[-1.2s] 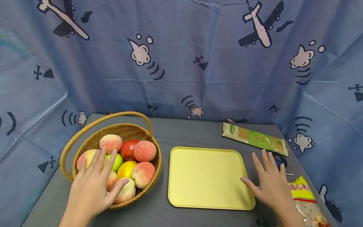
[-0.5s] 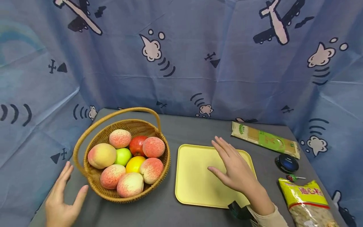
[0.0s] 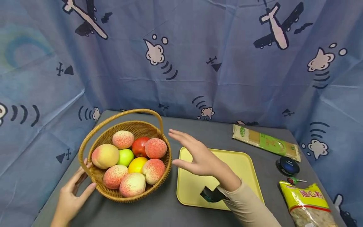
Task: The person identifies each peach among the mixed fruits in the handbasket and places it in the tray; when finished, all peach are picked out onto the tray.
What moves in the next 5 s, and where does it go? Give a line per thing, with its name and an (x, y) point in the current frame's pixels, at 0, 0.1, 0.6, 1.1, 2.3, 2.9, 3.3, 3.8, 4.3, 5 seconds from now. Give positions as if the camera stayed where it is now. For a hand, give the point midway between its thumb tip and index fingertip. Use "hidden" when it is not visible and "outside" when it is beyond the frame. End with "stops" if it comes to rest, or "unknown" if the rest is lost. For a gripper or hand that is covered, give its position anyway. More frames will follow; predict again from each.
yellow-orange peach: (105, 156) (105, 156) (105, 156) (105, 156) (147, 144) (193, 150) (195, 152) (194, 153) (192, 150) (192, 150)
right hand: (176, 147) (163, 145) (117, 143) (110, 151) (157, 143) (201, 149) (203, 151) (203, 152) (205, 144) (152, 135)

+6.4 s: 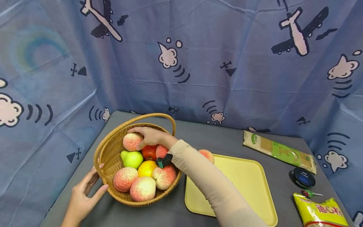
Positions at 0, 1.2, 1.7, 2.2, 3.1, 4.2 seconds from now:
speckled pink peach: (133, 142) (132, 138) (140, 141) (179, 152) (226, 166) (228, 165)
right hand: (138, 141) (137, 137) (146, 139) (186, 150) (233, 163) (235, 161)

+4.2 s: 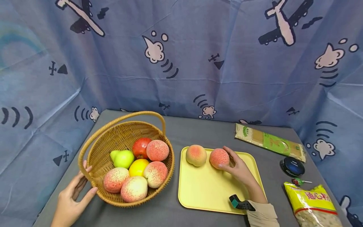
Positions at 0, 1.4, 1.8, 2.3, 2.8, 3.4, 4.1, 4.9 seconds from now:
reddish-pink peach: (158, 151) (158, 151) (158, 150) (157, 150) (158, 146) (199, 147) (244, 157) (242, 160)
right hand: (227, 155) (166, 146) (162, 148) (161, 149) (165, 145) (208, 147) (252, 156) (249, 158)

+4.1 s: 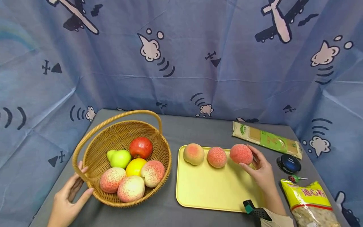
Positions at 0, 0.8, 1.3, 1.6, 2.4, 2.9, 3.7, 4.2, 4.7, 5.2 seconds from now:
speckled pink peach: (113, 180) (113, 180) (113, 180) (113, 180) (113, 180) (113, 180) (111, 183) (108, 174) (127, 161) (161, 161)
right hand: (249, 154) (247, 156) (248, 151) (227, 149) (138, 152) (112, 171) (113, 182) (113, 172) (132, 158) (170, 158)

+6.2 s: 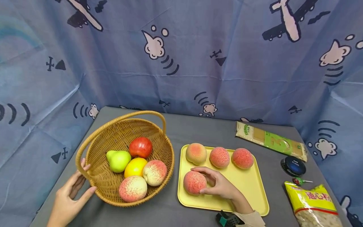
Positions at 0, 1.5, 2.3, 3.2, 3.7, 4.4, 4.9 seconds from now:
large pink and cream peach: (133, 189) (133, 189) (131, 188) (127, 182) (172, 171) (223, 182) (225, 188)
right hand: (203, 179) (165, 171) (134, 186) (134, 180) (180, 167) (231, 180) (233, 186)

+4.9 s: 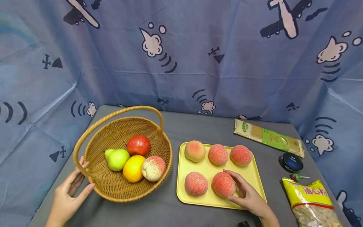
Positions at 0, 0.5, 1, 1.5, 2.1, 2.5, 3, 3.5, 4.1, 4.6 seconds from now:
large pink and cream peach: (223, 185) (225, 189) (224, 193) (224, 193) (224, 193) (224, 193) (224, 193) (224, 193) hidden hidden
red and cream peach: (154, 168) (154, 168) (154, 168) (154, 168) (154, 168) (154, 168) (154, 169) (153, 170) (149, 165) (154, 158)
right hand: (231, 182) (232, 186) (232, 175) (200, 166) (160, 159) (158, 163) (160, 166) (158, 171) (153, 164) (157, 157)

